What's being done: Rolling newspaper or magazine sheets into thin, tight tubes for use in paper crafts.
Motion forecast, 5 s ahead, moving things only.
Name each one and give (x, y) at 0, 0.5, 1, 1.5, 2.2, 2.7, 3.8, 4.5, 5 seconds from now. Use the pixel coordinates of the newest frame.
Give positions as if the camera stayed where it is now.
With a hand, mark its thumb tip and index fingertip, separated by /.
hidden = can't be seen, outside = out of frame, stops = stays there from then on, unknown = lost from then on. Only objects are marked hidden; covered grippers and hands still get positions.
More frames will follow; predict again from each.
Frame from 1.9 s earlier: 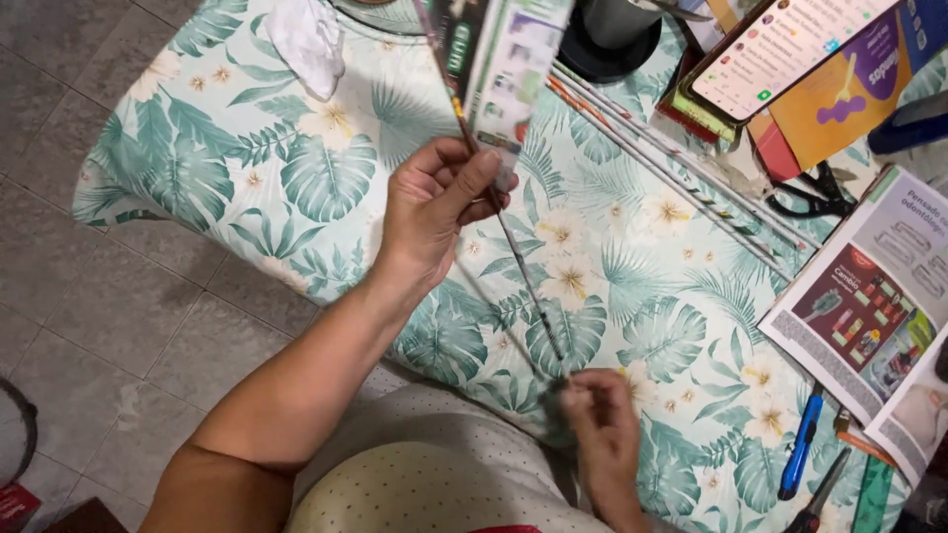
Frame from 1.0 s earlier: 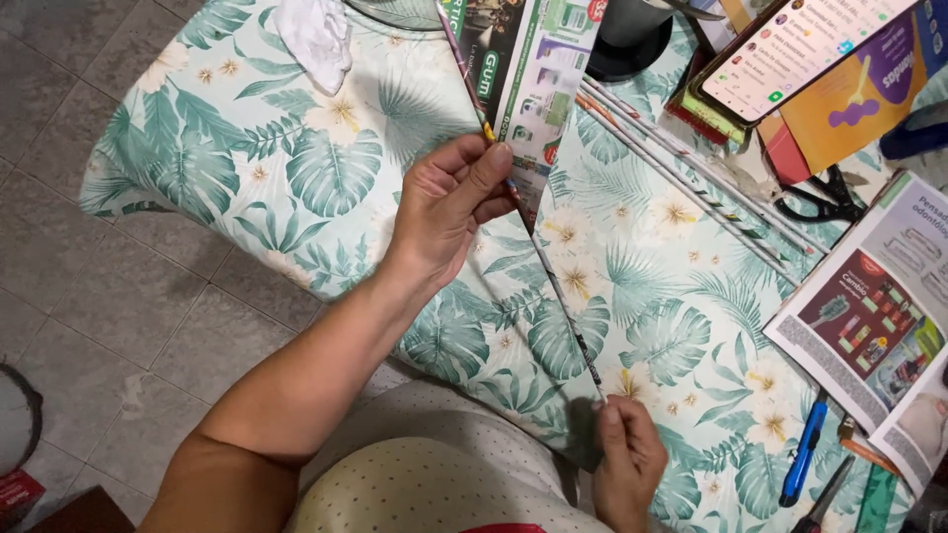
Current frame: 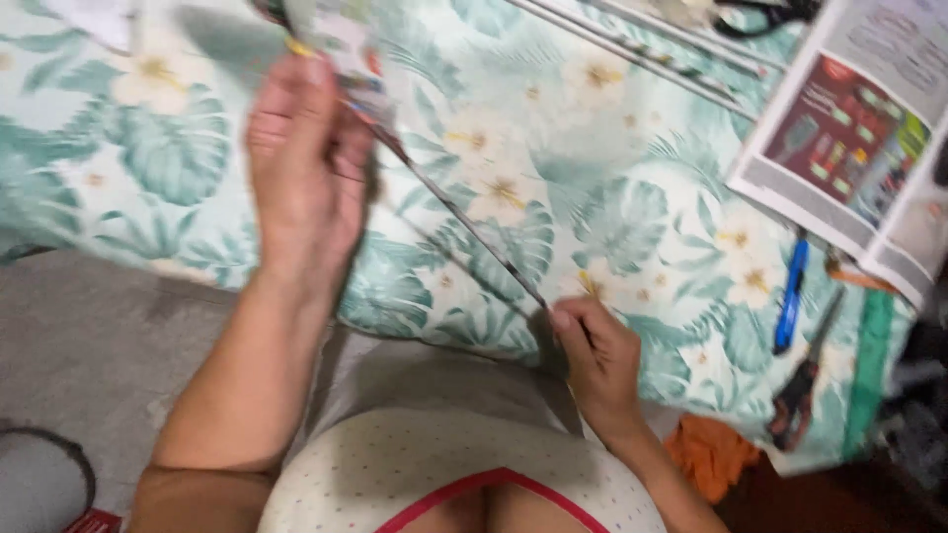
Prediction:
rolled magazine page tube: (378, 130) (421, 159) (411, 130) (411, 135) (422, 138) (435, 156) (423, 154) stops
left hand: (327, 70)/(322, 79) (373, 94)/(375, 93) (355, 64)/(343, 69) (352, 80)/(358, 80) (383, 100)/(368, 96) (386, 109)/(377, 97) (360, 90)/(339, 74) stops
right hand: (561, 313)/(555, 329) (546, 370)/(554, 392) (593, 326)/(612, 315) (592, 343)/(578, 352) (599, 335)/(611, 328) (585, 369)/(563, 376) (589, 365)/(602, 341) (610, 359)/(611, 337) (619, 354)/(611, 352)

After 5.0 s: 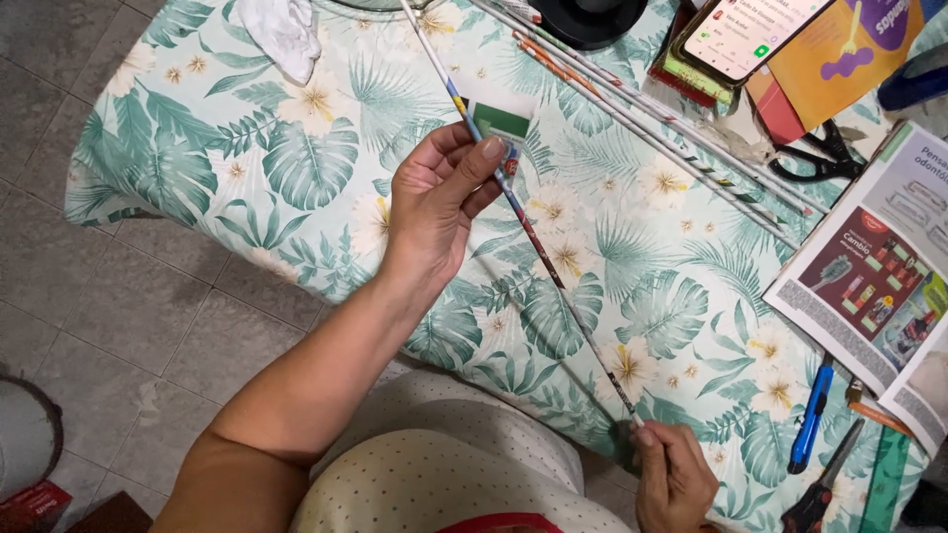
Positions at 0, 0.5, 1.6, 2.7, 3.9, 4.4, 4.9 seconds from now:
rolled magazine page tube: (518, 212) (517, 212) (516, 222) (596, 296) (602, 297) (606, 303) (594, 298)
scissors with red and black handles: (824, 484) (824, 484) (824, 484) (806, 503) (639, 369) (609, 333) (601, 328)
left hand: (494, 150)/(479, 136) (488, 146)/(475, 131) (474, 128)/(472, 126) (655, 266)/(661, 249) (681, 268)/(672, 258) (674, 272)/(667, 270) (659, 267)/(652, 264)
right hand: (647, 430)/(638, 428) (633, 431)/(637, 430) (621, 430)/(614, 430) outside (578, 403)/(579, 377) (560, 367)/(561, 336) (553, 366)/(553, 343)

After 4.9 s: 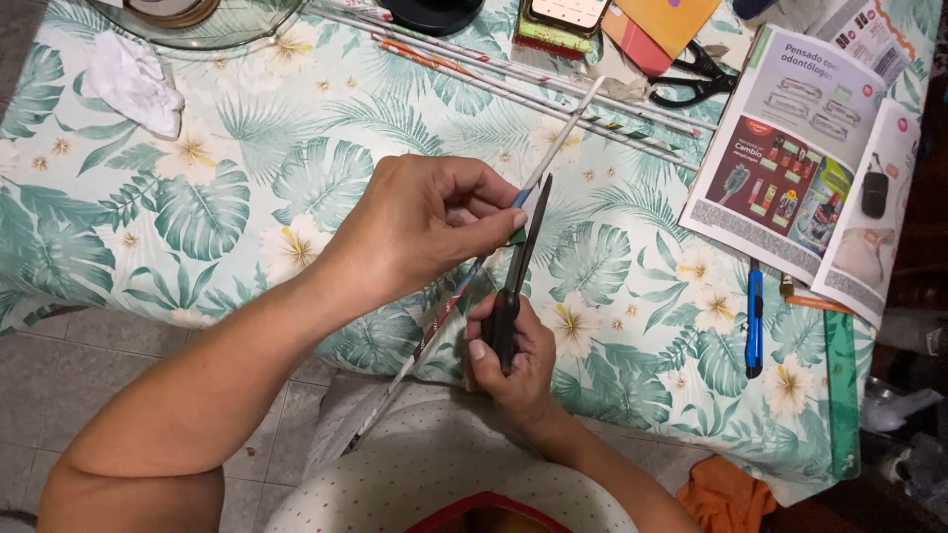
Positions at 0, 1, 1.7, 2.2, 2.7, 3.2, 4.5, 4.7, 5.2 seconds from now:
rolled magazine page tube: (474, 266) (320, 218) (288, 202) (301, 218) (329, 237) (334, 243) (309, 228) stops
scissors with red and black handles: (511, 293) (455, 166) stops
left hand: (521, 221)/(521, 220) (340, 152)/(361, 142) (307, 136)/(336, 139) (318, 147)/(342, 132) (348, 182)/(382, 171) (356, 175)/(393, 176) (317, 145)/(347, 132) stops
right hand: (474, 342)/(474, 321) (461, 64)/(482, 13) outside (391, 203)/(412, 147) (387, 292)/(409, 250) (428, 244)/(441, 176) (425, 52)/(438, 5) outside outside

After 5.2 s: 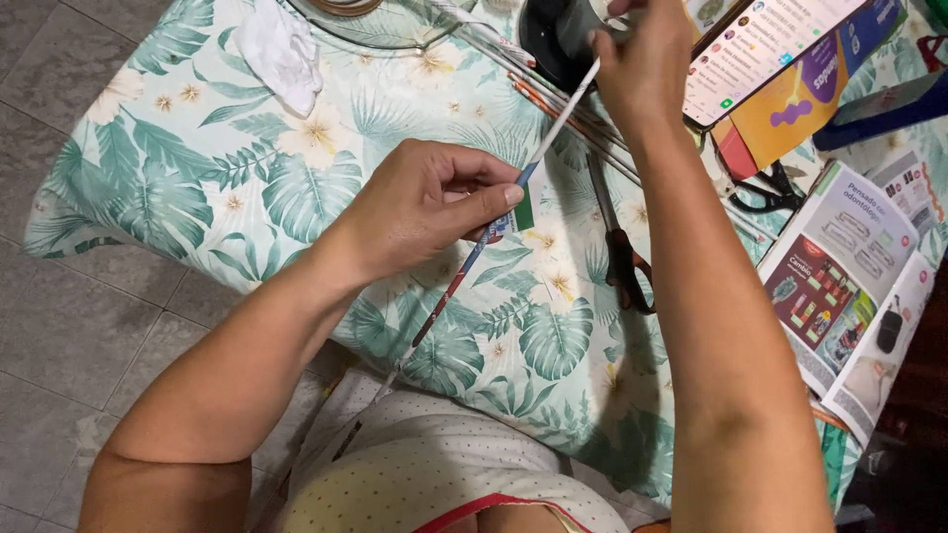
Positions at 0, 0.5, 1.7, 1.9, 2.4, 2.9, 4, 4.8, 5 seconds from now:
rolled magazine page tube: (470, 259) (491, 267) (492, 270) (494, 272) (489, 273) (489, 277) (470, 271) (241, 138) (312, 160)
crumpled white cloth: (280, 56) (280, 56) (280, 56) (280, 56) (280, 56) (280, 56) (280, 56) (287, 45) (325, 50)
left hand: (515, 199)/(526, 181) (537, 205)/(554, 196) (536, 214)/(554, 202) (537, 213)/(554, 203) (538, 207)/(554, 203) (535, 220)/(556, 207) (516, 196)/(528, 191) outside outside
right hand: (607, 30)/(623, 7) (524, 294)/(566, 233) (522, 319)/(546, 279) (535, 293)/(582, 252) (497, 306)/(536, 264) (532, 278)/(572, 214) (499, 305)/(541, 237) (299, 95)/(291, 85) (320, 73)/(315, 84)

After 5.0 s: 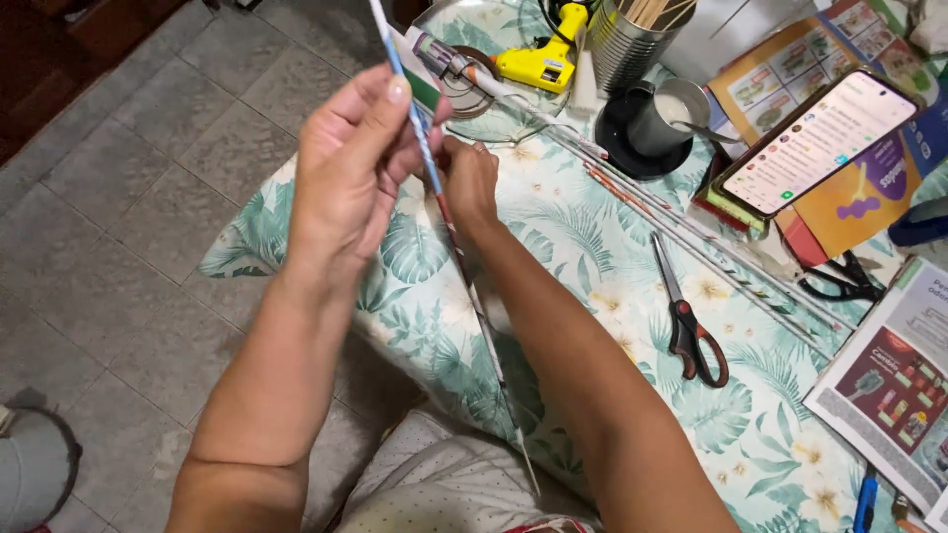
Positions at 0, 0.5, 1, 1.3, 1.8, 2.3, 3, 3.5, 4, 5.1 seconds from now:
rolled magazine page tube: (444, 207) (459, 242) (500, 248) (566, 255) (591, 308) (633, 379) (671, 407) (713, 336) (865, 233) (767, 234)
crumpled white cloth: (441, 139) (435, 112) (423, 134) (416, 146) stops
left hand: (406, 92)/(414, 74) (426, 136)/(422, 114) (467, 133)/(454, 115) (518, 161)/(508, 142) (559, 223)/(561, 218) (604, 295)/(592, 295) (635, 344)/(630, 334) (640, 221)/(637, 232) unknown
right hand: (437, 155)/(432, 163) (447, 164)/(442, 154) (508, 296)/(510, 271) (589, 304)/(589, 299) (626, 374)/(604, 367) (658, 450)/(665, 419) (717, 498)/(698, 481) (821, 439)/(784, 435) (880, 331)/(878, 333) (778, 338)/(741, 338)

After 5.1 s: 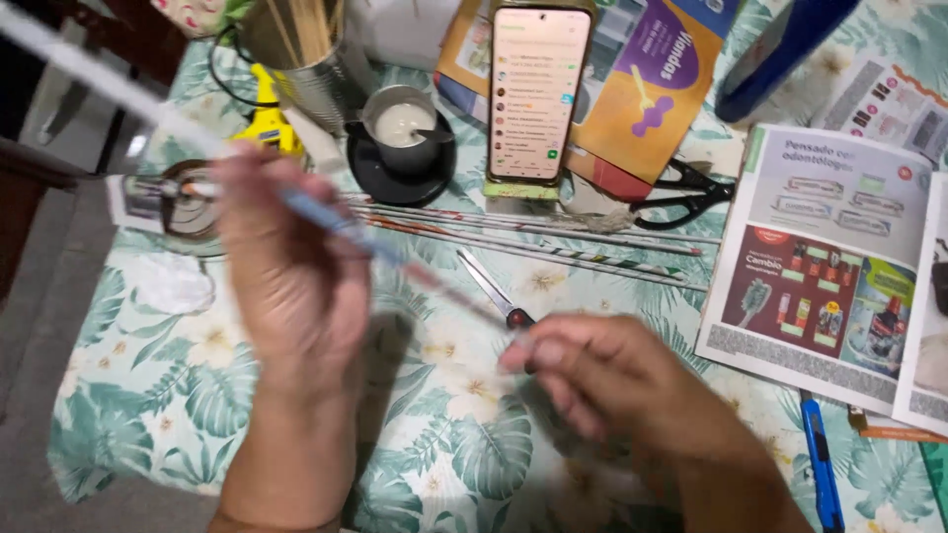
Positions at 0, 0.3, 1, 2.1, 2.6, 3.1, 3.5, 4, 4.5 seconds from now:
rolled magazine page tube: (422, 275) (485, 245) (498, 245) (492, 241) (374, 330) (448, 402) (436, 461) (399, 481) (261, 371)
thin wooden skewer: hidden hidden hidden hidden hidden hidden (690, 520) (662, 530) (824, 475)
left hand: (232, 175)/(248, 159) (331, 161)/(344, 142) (363, 163)/(366, 132) (337, 145)/(322, 109) (219, 268)/(217, 253) (243, 383)/(220, 400) (414, 446)/(416, 425) (382, 467)/(370, 443) (260, 391)/(254, 404)
right hand: (537, 355)/(507, 370) (586, 318)/(593, 312) (616, 313)/(590, 304) (622, 311)/(592, 331) (675, 447)/(661, 420) (693, 512)/(684, 482) (683, 531)/(685, 496) (719, 518)/(698, 525) outside

